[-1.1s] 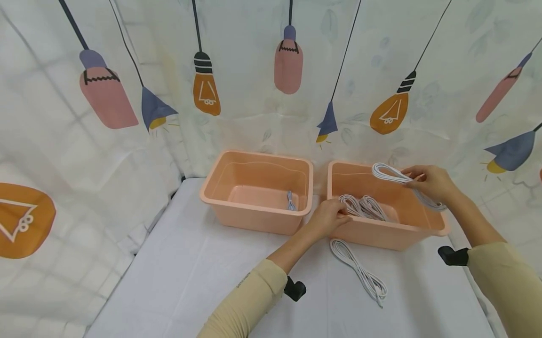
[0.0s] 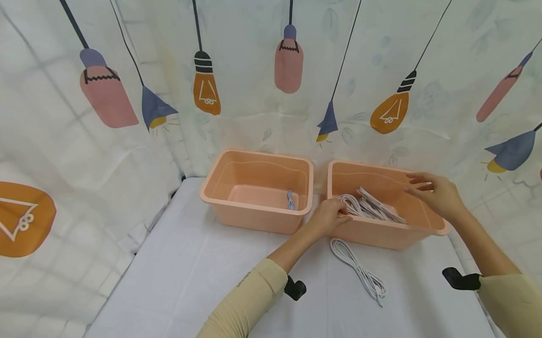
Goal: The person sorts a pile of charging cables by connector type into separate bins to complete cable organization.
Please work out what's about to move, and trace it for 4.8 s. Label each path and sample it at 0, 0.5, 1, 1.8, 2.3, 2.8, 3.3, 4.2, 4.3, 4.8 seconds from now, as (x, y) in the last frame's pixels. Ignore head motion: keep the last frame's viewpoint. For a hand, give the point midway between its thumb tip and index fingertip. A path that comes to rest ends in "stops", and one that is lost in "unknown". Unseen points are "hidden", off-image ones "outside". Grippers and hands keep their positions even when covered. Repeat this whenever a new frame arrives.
coiled white charging cable: (358, 269) (358, 269) (358, 269) (358, 269) (358, 269) (360, 269) (361, 271) (375, 270) (378, 270) (387, 265)
right hand: (401, 182) (396, 197) (385, 218) (365, 247) (355, 263) (351, 272) (354, 275) (370, 275) (372, 275) (383, 269)

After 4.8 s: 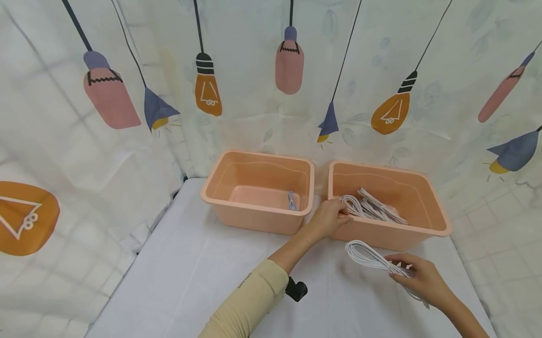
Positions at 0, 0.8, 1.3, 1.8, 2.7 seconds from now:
coiled white charging cable: (388, 266) (403, 244) (406, 224) (403, 203) (401, 183)
right hand: (383, 270) (401, 249) (406, 230) (400, 207) (395, 183)

